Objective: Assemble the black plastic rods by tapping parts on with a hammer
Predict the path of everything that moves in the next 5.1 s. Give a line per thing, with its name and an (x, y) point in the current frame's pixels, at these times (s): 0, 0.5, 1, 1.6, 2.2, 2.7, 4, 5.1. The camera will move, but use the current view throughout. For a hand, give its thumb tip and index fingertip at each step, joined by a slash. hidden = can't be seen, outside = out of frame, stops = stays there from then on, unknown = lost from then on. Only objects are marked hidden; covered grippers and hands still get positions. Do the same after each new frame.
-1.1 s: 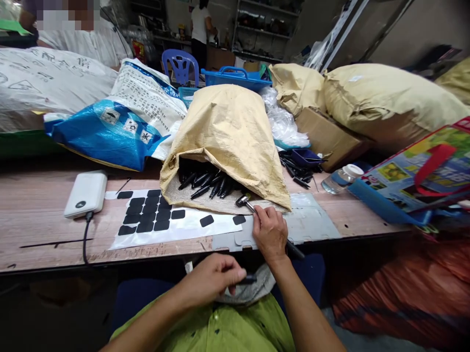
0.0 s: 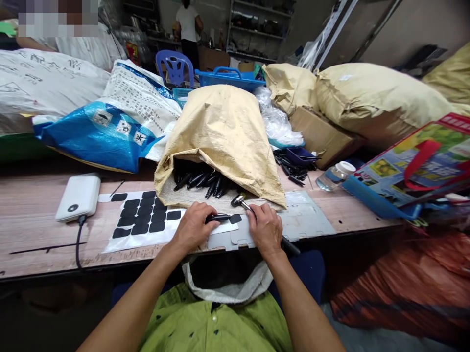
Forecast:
small hammer: (249, 209) (233, 224) (230, 220) (242, 213) (248, 206) (248, 206) (249, 207) (237, 216)
black plastic rod: (217, 217) (215, 220) (215, 219) (218, 219) (238, 257) hidden hidden hidden
left hand: (217, 221)/(216, 217) (220, 223)/(219, 217) (219, 223)/(217, 219) (218, 223)/(217, 219) (238, 260)/(238, 255) (239, 273)/(237, 267) (221, 223)/(219, 217) (220, 220)/(221, 216)
right hand: (250, 211)/(250, 207) (240, 229)/(233, 216) (236, 229)/(229, 213) (247, 219)/(242, 206) (252, 210)/(247, 201) (253, 210)/(248, 201) (253, 210)/(248, 201) (245, 226)/(237, 212)

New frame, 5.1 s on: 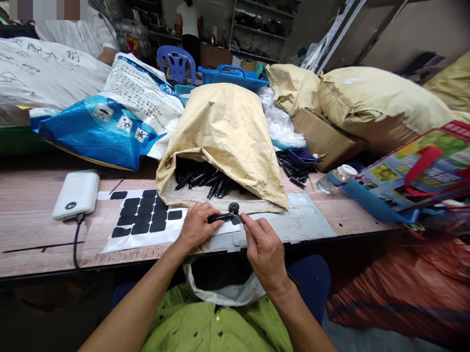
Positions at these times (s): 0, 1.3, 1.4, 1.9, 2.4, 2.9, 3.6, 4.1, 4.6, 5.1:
small hammer: (240, 218) (254, 207) stops
left hand: (222, 221)/(223, 217) (219, 213)/(215, 222) (220, 213)/(216, 221) (220, 213)/(216, 222) (221, 213)/(217, 221) (230, 280)/(228, 284) (190, 180)/(186, 178) (224, 214)/(223, 209) stops
right hand: (248, 228)/(241, 214) (259, 211)/(255, 203) stops

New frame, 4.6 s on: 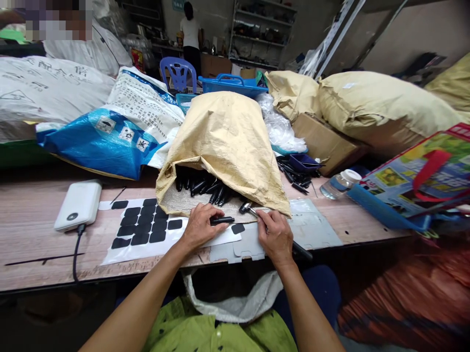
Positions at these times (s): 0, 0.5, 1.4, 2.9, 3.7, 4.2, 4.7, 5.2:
small hammer: (254, 213) (254, 213) (250, 215) (229, 225) (254, 218) stops
left hand: (226, 224)/(224, 217) (222, 223)/(224, 218) (225, 225)/(225, 219) (224, 224)/(223, 220) (221, 225)/(223, 220) (223, 224)/(224, 220) (236, 293)/(235, 285) (240, 295)/(238, 283)
right hand: (261, 218)/(257, 209) (260, 217)/(258, 209) (255, 226)/(247, 212) (240, 233)/(231, 220) (260, 221)/(254, 214) stops

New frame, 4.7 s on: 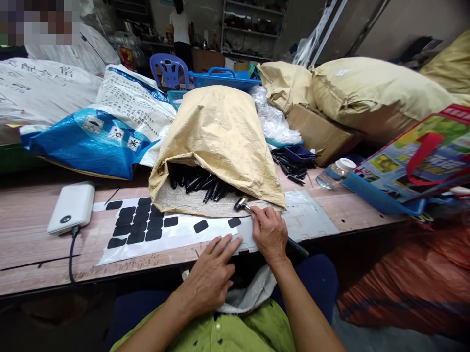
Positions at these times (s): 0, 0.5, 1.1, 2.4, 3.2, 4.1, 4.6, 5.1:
small hammer: (250, 210) (250, 210) (252, 211) (248, 209) (232, 215) (251, 210) stops
black plastic rod: hidden hidden hidden (218, 218) (218, 216) (218, 220) (241, 274) hidden
left hand: (235, 285)/(234, 278) (239, 287)/(237, 276) (208, 197)/(204, 195) (222, 222)/(220, 216) (220, 221)/(221, 216) (222, 225)/(218, 219) (239, 275)/(240, 276) (227, 298)/(228, 297)
right hand: (255, 215)/(252, 207) (255, 215)/(252, 207) (256, 215)/(253, 208) (253, 216)/(249, 204) (239, 228)/(231, 211) (255, 214)/(254, 206) stops

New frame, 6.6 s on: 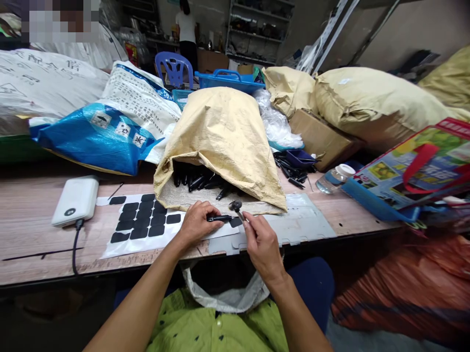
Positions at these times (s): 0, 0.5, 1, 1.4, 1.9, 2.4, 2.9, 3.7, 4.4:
small hammer: (241, 215) (230, 220) (247, 212) (251, 212) (251, 212) (253, 212) (253, 213) (253, 212) (235, 220)
black plastic rod: (219, 218) (217, 218) (219, 219) (219, 221) (219, 220) (239, 275) hidden hidden hidden
black plastic rod: hidden hidden hidden hidden hidden hidden hidden (220, 208) (218, 221)
left hand: (222, 222)/(220, 217) (221, 222)/(219, 218) (219, 223)/(218, 217) (219, 226)/(218, 219) (221, 226)/(218, 218) (239, 279)/(237, 275) (233, 292)/(234, 288) (222, 213)/(217, 210) (221, 225)/(219, 220)
right hand: (248, 222)/(242, 211) (240, 228)/(231, 214) (253, 218)/(248, 207) (257, 217)/(253, 208) (257, 217)/(253, 208) (257, 217)/(253, 208) (257, 217)/(253, 209) (258, 217)/(254, 208) (242, 227)/(236, 216)

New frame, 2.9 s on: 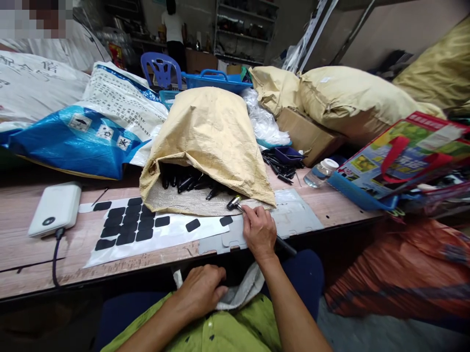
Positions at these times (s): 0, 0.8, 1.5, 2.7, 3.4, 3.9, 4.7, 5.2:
small hammer: (243, 210) (243, 210) (224, 218) (240, 209) stops
black plastic rod: hidden (210, 207) (208, 220) (208, 221) (207, 222) (238, 279) hidden hidden
black plastic rod: hidden hidden hidden hidden hidden hidden (186, 182) (212, 218)
left hand: (225, 289)/(226, 286) (212, 212)/(207, 210) (211, 224)/(209, 219) (211, 224)/(208, 220) (209, 224)/(208, 219) (233, 278)/(231, 281) (190, 184)/(186, 180) (213, 221)/(212, 217)
right hand: (247, 214)/(243, 206) (247, 214)/(243, 206) (231, 225)/(224, 214) (246, 213)/(240, 205) stops

